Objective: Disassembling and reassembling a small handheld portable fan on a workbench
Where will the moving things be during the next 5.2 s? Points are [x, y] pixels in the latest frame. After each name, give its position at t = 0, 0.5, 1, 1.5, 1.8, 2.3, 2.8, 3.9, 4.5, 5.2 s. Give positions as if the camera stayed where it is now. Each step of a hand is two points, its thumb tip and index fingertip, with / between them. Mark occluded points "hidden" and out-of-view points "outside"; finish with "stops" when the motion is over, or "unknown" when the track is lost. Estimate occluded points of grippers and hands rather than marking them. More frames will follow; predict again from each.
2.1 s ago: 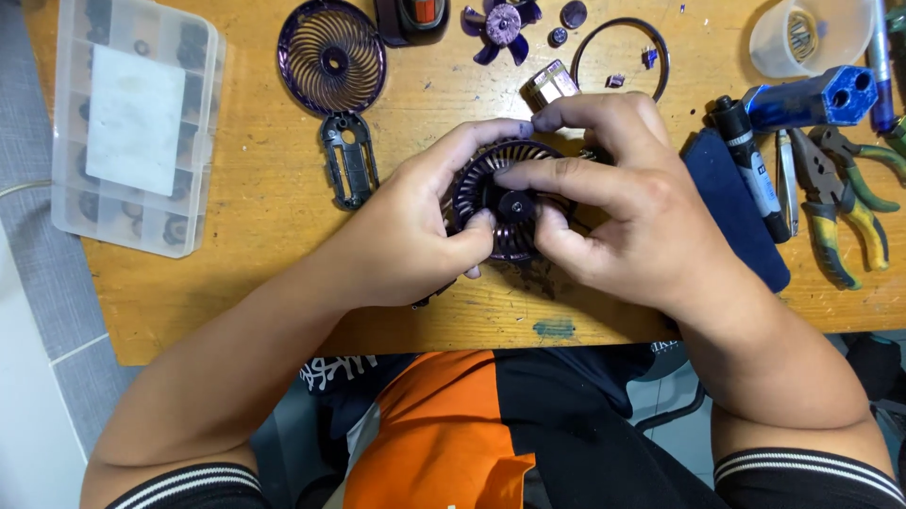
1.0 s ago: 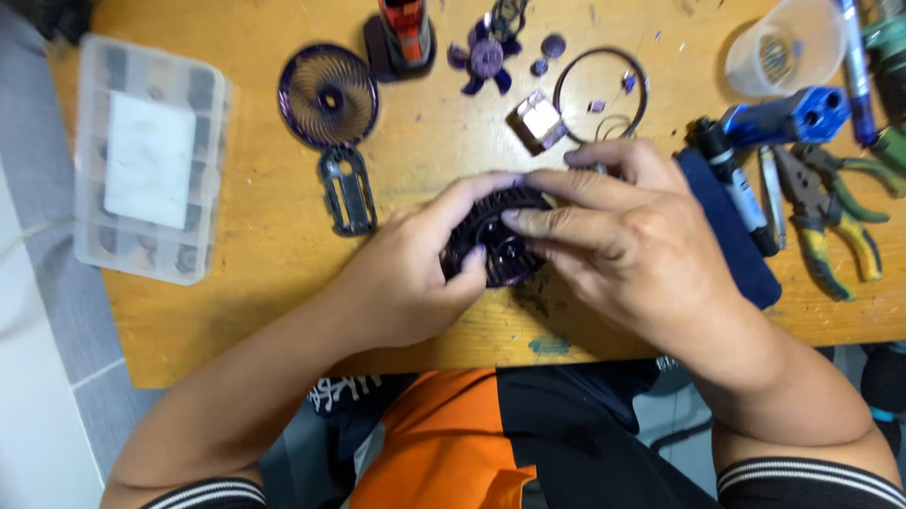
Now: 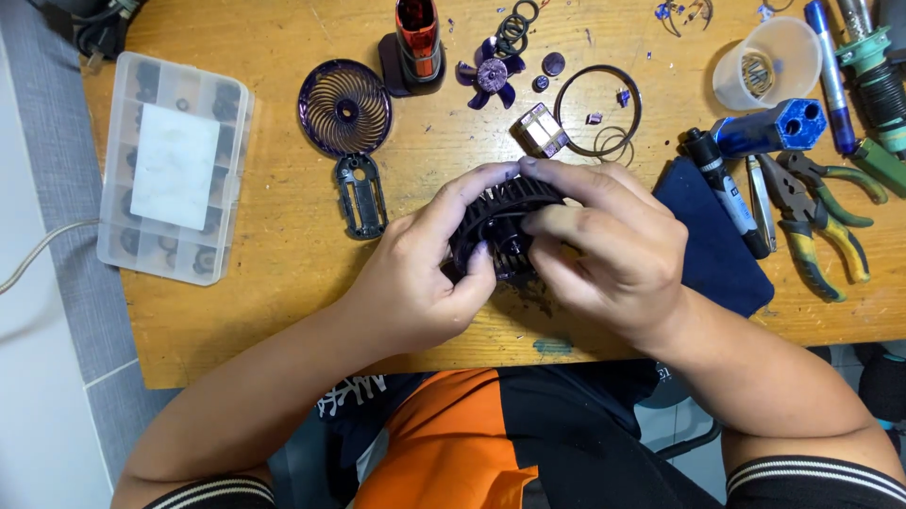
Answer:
dark purple fan housing with handle frame: [504, 235] [498, 231] [498, 213] [500, 225] [496, 216] [491, 226] [488, 231] [521, 196] [528, 200] [513, 203]
left hand: [479, 252]/[507, 167] [476, 251]/[502, 160] [478, 232]/[498, 142] [478, 244]/[497, 182] [482, 253]/[505, 155] [477, 268]/[512, 155] [469, 270]/[512, 160] [516, 260]/[506, 151] [523, 263]/[515, 169] [514, 263]/[502, 163]
right hand: [535, 223]/[532, 226] [534, 220]/[518, 201] [509, 232]/[512, 181] [511, 240]/[519, 191] [509, 221]/[506, 179] [513, 224]/[506, 202] [524, 237]/[499, 208] [524, 207]/[548, 164] [530, 219]/[549, 173] [523, 215]/[535, 182]

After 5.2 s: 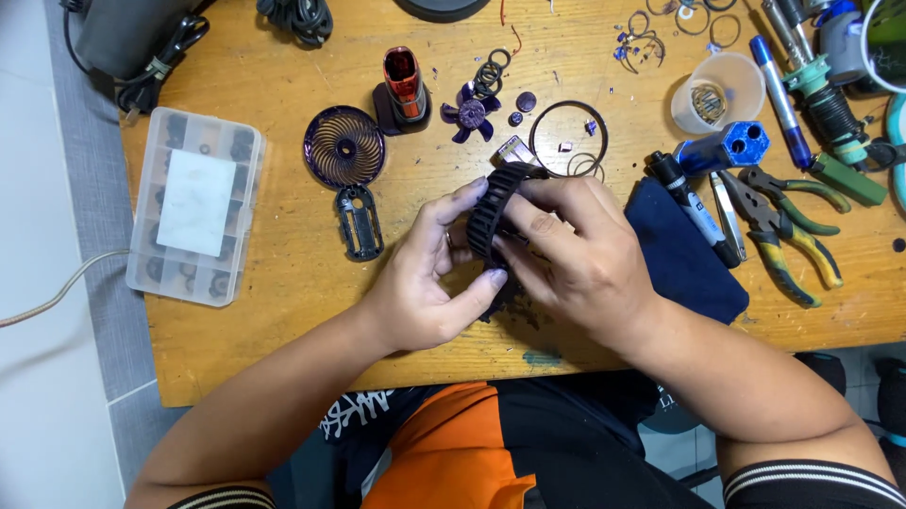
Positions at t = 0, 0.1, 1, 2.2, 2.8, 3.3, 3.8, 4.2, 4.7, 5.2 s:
dark purple fan housing with handle frame: [491, 223] [493, 224] [486, 229] [488, 236] [484, 247] [487, 252] [486, 265] [481, 270] stops
left hand: [496, 278]/[480, 189] [498, 281]/[484, 187] [465, 229]/[456, 177] [460, 235]/[480, 184] [452, 237]/[479, 189] [457, 251]/[491, 197] [458, 251]/[492, 216] [463, 258]/[491, 230] [462, 261]/[486, 236] [463, 260]/[484, 242]
right hand: [500, 234]/[508, 204] [496, 233]/[510, 201] [507, 219]/[511, 176] [521, 222]/[509, 200] [521, 227]/[494, 186] [517, 219]/[493, 192] [513, 232]/[497, 206] [504, 244]/[496, 216] stops

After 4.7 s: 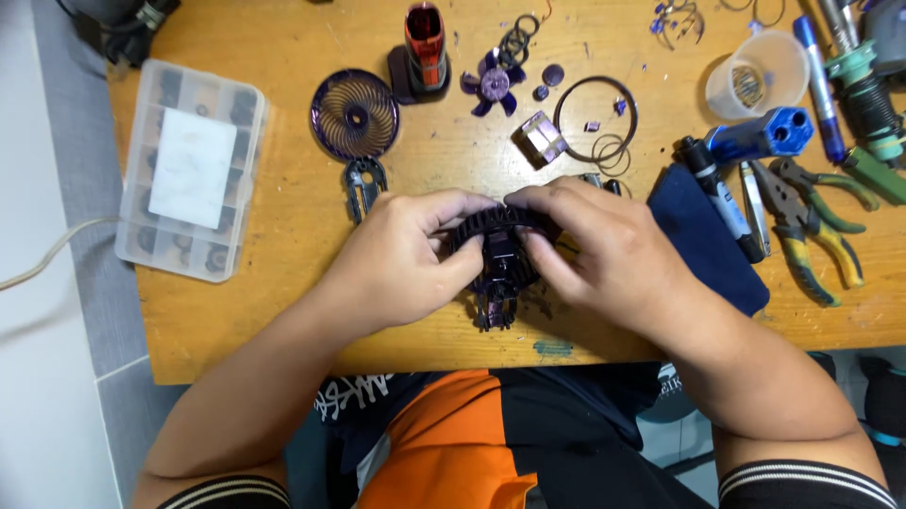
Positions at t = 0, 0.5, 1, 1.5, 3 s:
dark purple fan housing with handle frame: [500, 260] [502, 261] [508, 260] [508, 266] [492, 243]
left hand: [480, 244]/[506, 219] [480, 243]/[503, 225] [486, 237]/[508, 218] [490, 243]/[515, 226] [477, 205]/[482, 171]
right hand: [526, 231]/[515, 200] [523, 231]/[514, 204] [522, 224]/[513, 195] [526, 230]/[522, 206] outside

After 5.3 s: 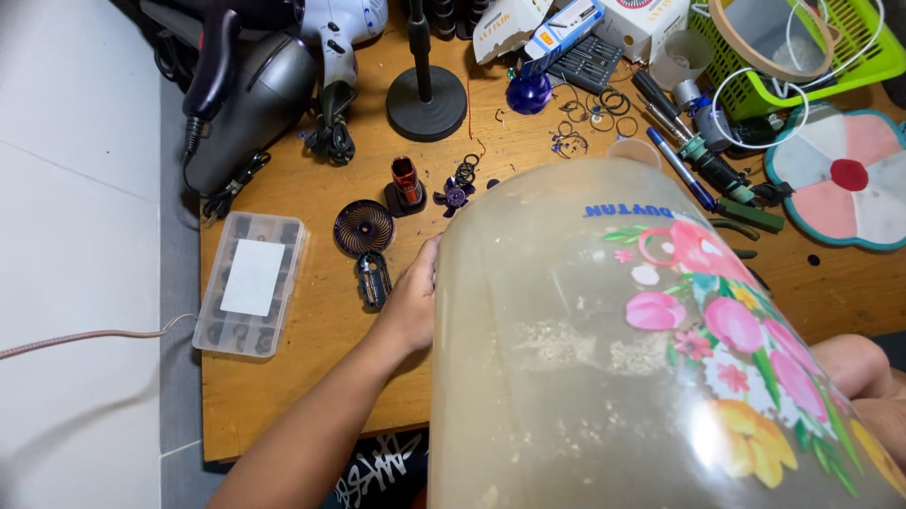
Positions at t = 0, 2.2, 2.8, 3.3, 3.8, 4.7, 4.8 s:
dark purple fan housing with handle frame: hidden [479, 288] [478, 291] [481, 263] [481, 267] [482, 276] [481, 275]
left hand: [461, 270]/[460, 231] [446, 277]/[456, 243] [451, 270]/[456, 241] [450, 262]/[440, 225] [460, 270]/[453, 227] [474, 292]/[475, 229] [476, 293]/[475, 229]

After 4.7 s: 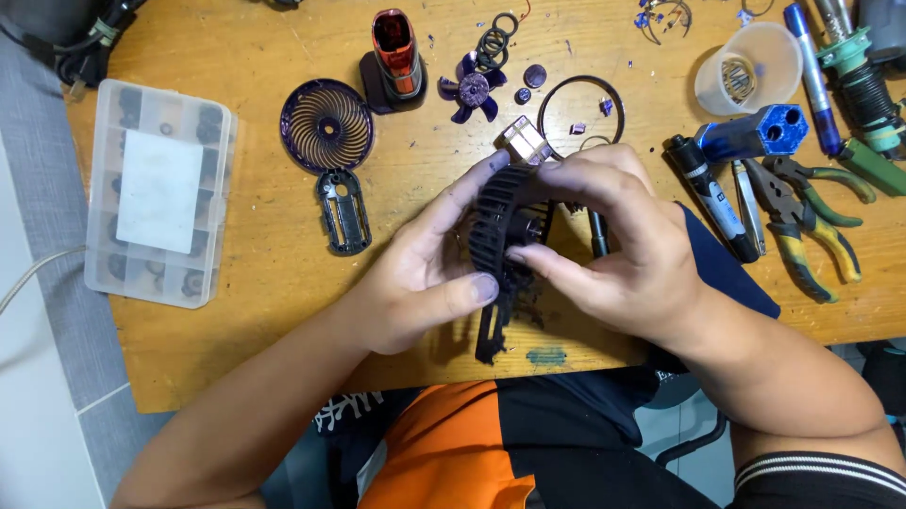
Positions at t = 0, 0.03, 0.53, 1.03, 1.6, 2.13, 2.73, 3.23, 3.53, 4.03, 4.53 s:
dark purple fan housing with handle frame: [503, 246] [502, 244] [490, 233] [496, 238] [501, 237] [500, 238] [499, 253] [524, 210] [490, 213] [477, 220] [478, 221]
left hand: [492, 281]/[497, 161] [493, 282]/[498, 161] [472, 258]/[495, 170] [472, 259]/[501, 183] [474, 263]/[505, 174] [476, 264]/[507, 169] [467, 280]/[506, 172] [385, 271]/[492, 178] [493, 246]/[495, 193] [481, 230]/[487, 203] [476, 229]/[487, 211]
right hand: [515, 252]/[549, 172] [515, 251]/[550, 177] [527, 223]/[533, 178] [533, 222]/[532, 189] [541, 222]/[536, 191] [539, 224]/[533, 191] [526, 244]/[524, 210] [589, 191]/[588, 144] [559, 210]/[557, 163] [548, 219]/[536, 185] [542, 216]/[527, 170]

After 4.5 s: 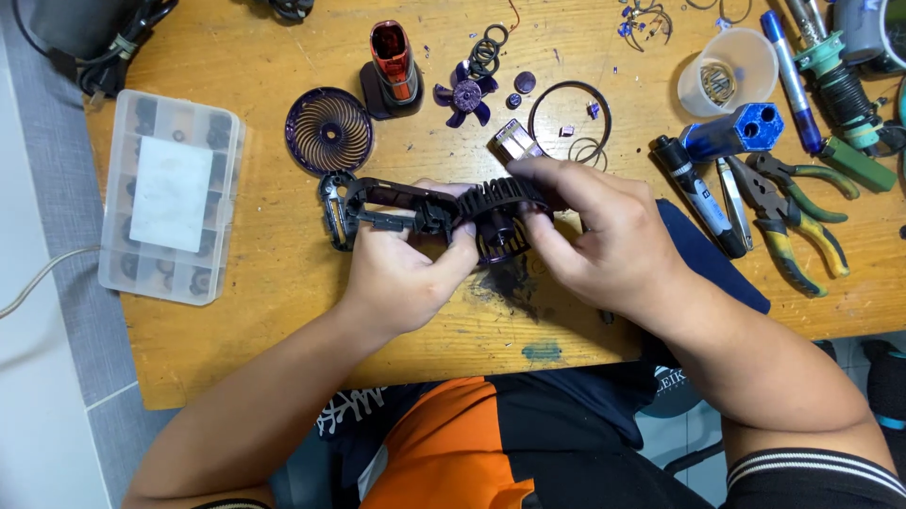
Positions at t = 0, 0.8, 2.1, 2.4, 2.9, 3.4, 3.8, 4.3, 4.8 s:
dark purple fan housing with handle frame: [470, 215] [475, 224] [494, 212] [499, 216] [490, 211] [490, 209] [488, 210] stops
left hand: [469, 223]/[479, 206] [472, 239]/[491, 219] [468, 243]/[468, 239] [474, 250]/[469, 239] [468, 247]/[456, 251] [464, 245]/[451, 244] [466, 242]/[446, 247] [465, 248]/[445, 243] [467, 244]/[434, 252]
right hand: [531, 209]/[516, 166] [529, 225]/[515, 192] [529, 228]/[531, 201] [534, 235]/[539, 210] [524, 228]/[523, 198] [522, 228]/[521, 198] [521, 229]/[518, 199] [520, 238]/[518, 205] [515, 229]/[511, 206]

